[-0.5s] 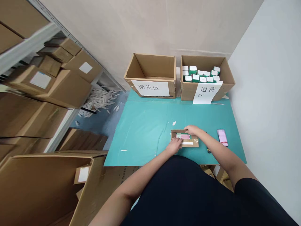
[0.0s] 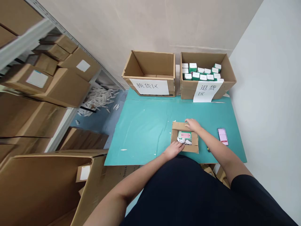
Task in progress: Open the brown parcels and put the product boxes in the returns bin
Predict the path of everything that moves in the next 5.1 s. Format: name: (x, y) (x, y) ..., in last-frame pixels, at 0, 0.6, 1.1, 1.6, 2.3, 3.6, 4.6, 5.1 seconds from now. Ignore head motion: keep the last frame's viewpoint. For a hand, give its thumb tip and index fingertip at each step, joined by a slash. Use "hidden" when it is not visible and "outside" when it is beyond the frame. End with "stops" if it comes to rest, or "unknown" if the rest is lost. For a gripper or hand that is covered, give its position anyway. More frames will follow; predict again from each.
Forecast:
small brown cardboard parcel: (185, 137) (185, 140) (185, 137) (185, 138) (185, 141) (187, 135) (184, 129) (185, 128)
green and white product box with pink label: (185, 136) (185, 136) (185, 136) (185, 136) (184, 136) (183, 132) (188, 127) (184, 144)
left hand: (181, 150)/(185, 147) (178, 142)/(180, 141) (179, 142)/(178, 141) (175, 144)/(174, 134) (176, 150)/(177, 133) (176, 134)/(178, 127) (183, 134)/(182, 119) unknown
right hand: (186, 126)/(185, 123) (190, 144)/(189, 142) (190, 141)/(192, 139) (195, 144)/(194, 140) (190, 137)/(188, 133) (187, 135)/(183, 128) (196, 129)/(191, 127) (190, 146)/(181, 133)

